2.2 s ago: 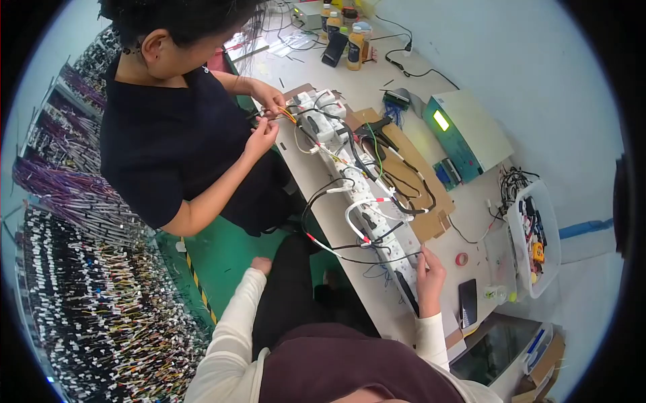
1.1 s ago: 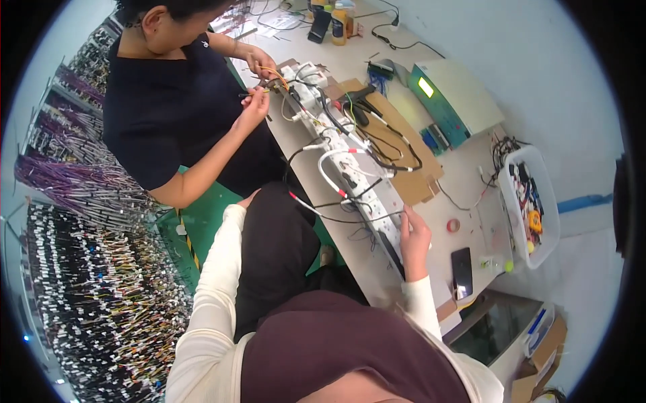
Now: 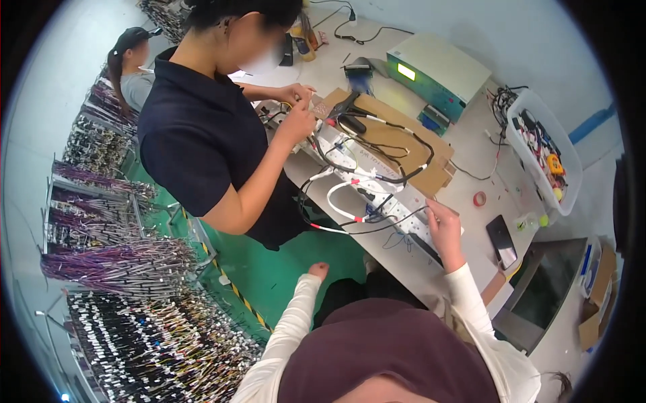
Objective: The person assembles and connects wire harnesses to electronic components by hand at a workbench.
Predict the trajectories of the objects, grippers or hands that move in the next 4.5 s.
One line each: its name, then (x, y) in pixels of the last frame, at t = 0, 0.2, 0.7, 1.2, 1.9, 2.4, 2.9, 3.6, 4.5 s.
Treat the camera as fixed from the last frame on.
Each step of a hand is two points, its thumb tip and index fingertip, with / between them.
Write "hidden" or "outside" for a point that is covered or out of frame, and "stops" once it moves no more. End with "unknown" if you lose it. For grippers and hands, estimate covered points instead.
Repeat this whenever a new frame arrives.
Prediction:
black and white wire harness: (365, 177) (369, 177) (362, 174) (349, 174) (345, 178) (347, 181) (347, 181) (368, 158) (416, 180)
left hand: (327, 265)/(328, 266) (342, 271)/(342, 271) (318, 294)/(318, 294) (326, 294)/(326, 295) (337, 284)/(335, 284) (338, 287)/(337, 287) (340, 266)/(341, 266) (346, 160)/(317, 135) (331, 207)/(355, 180)
right hand: (429, 211)/(429, 201) (429, 210)/(430, 201) (429, 210)/(429, 201) (426, 211)/(426, 202) (425, 214)/(423, 204) (427, 229)/(432, 210) (442, 279)/(465, 264) (451, 274)/(463, 272) (465, 208)/(463, 227)

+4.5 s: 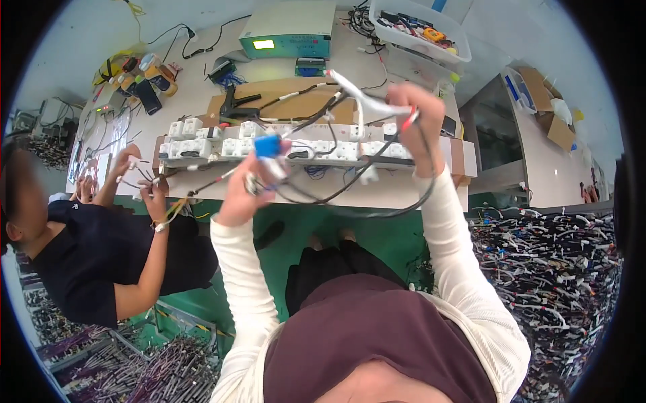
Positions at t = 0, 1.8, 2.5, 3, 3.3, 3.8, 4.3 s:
black and white wire harness: (328, 109) outside (538, 385) hidden hidden hidden hidden
right hand: (388, 92)/(398, 108) outside outside/(507, 395) unknown

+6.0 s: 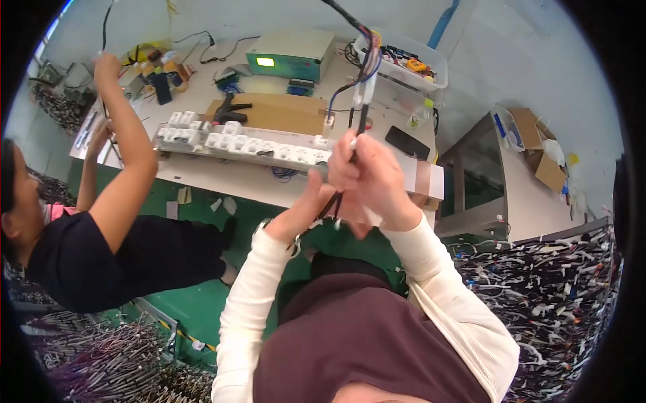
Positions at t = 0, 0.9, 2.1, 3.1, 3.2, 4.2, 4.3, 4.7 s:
black and white wire harness: (365, 65) (301, 106) (261, 130) (224, 116) (223, 114) (267, 58) (259, 62) (259, 69)
left hand: (332, 188)/(357, 195) (227, 179)/(239, 200) (188, 203)/(203, 222) (178, 188)/(194, 204) (178, 180)/(192, 196) (206, 58)/(219, 68) (203, 57)/(215, 65) (175, 63)/(187, 63)
right hand: (362, 135)/(345, 162) (274, 145)/(274, 143) (223, 160)/(228, 154) (220, 150)/(218, 145) (221, 148)/(220, 140) (304, 95)/(315, 69) (281, 109)/(289, 70) (260, 147)/(252, 133)

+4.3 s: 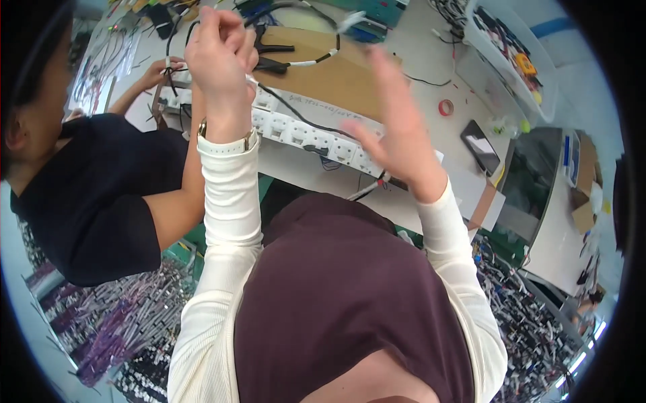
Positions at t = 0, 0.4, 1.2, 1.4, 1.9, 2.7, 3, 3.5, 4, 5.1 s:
black and white wire harness: (323, 18) (325, 22) (288, 45) (272, 34) (267, 23) (267, 39) (270, 42) (264, 48) (257, 50) (371, 60)
left hand: (203, 8)/(230, 23) (155, 18)/(177, 14) (266, 143)/(285, 143) (269, 150)/(284, 152) (264, 152)/(268, 146) (260, 139)/(250, 132) (259, 143)/(253, 138) (245, 131)/(242, 125) (254, 120)/(259, 108) (264, 144)/(249, 153)
right hand: (353, 107)/(382, 48) (313, 155)/(300, 125) (284, 98)/(282, 106) (282, 115)/(282, 124) (294, 173)/(288, 165) (278, 114)/(267, 105) (273, 117)/(266, 107) (266, 126)/(265, 118) (265, 146)/(269, 140) (374, 175)/(401, 158)

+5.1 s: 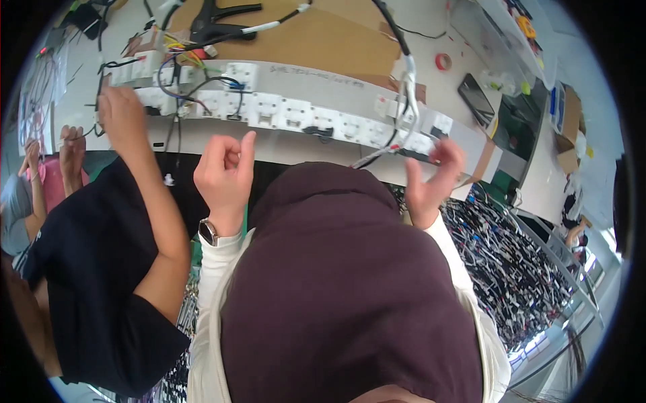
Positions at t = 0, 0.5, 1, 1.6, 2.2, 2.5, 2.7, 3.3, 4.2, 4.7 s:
black and white wire harness: (389, 20) (302, 47) (319, 39) (342, 61) (347, 67) (336, 60) (313, 66) (291, 65) (311, 83) (347, 64)
left hand: (258, 132)/(242, 147) (352, 149)/(347, 122) (366, 151)/(373, 152) (320, 195)/(321, 204) (280, 223)/(287, 229) (268, 213)/(288, 237) (229, 212)/(264, 239) outside outside (255, 127)/(265, 119)
right hand: (396, 156)/(427, 138) (375, 154)/(369, 145) (381, 158)/(377, 146) (329, 170)/(317, 160) (303, 117)/(308, 109) (305, 124)/(310, 112) (304, 119)/(309, 100) (294, 113)/(304, 87) (297, 199)/(284, 195) (274, 117)/(263, 111)

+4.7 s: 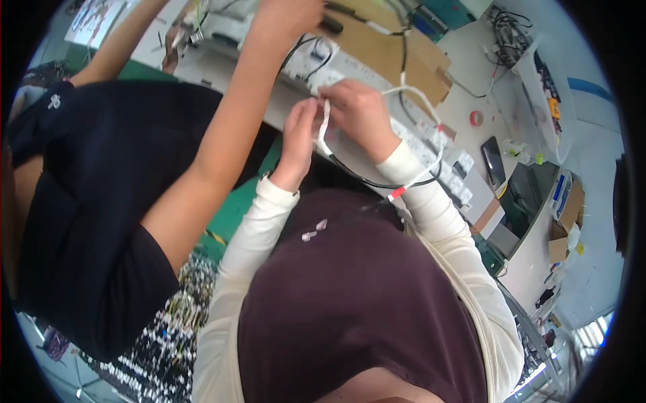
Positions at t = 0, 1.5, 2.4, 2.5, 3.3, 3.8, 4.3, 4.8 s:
black and white wire harness: (402, 86) (382, 61) (426, 130) (425, 126) (400, 91) (393, 89) stops
left hand: (307, 106)/(316, 106) (303, 119)/(324, 135) (409, 243)/(410, 241) (407, 244)/(407, 241) (381, 177)/(395, 172) (366, 157)/(386, 152) (373, 148)/(386, 150) (371, 141)/(384, 135)
right hand: (327, 104)/(322, 94) (343, 124)/(345, 94) (426, 233)/(412, 223) (423, 235)/(410, 223) (397, 232)/(397, 220) (404, 178)/(404, 166) (404, 181)/(407, 175) (401, 176)/(401, 167)

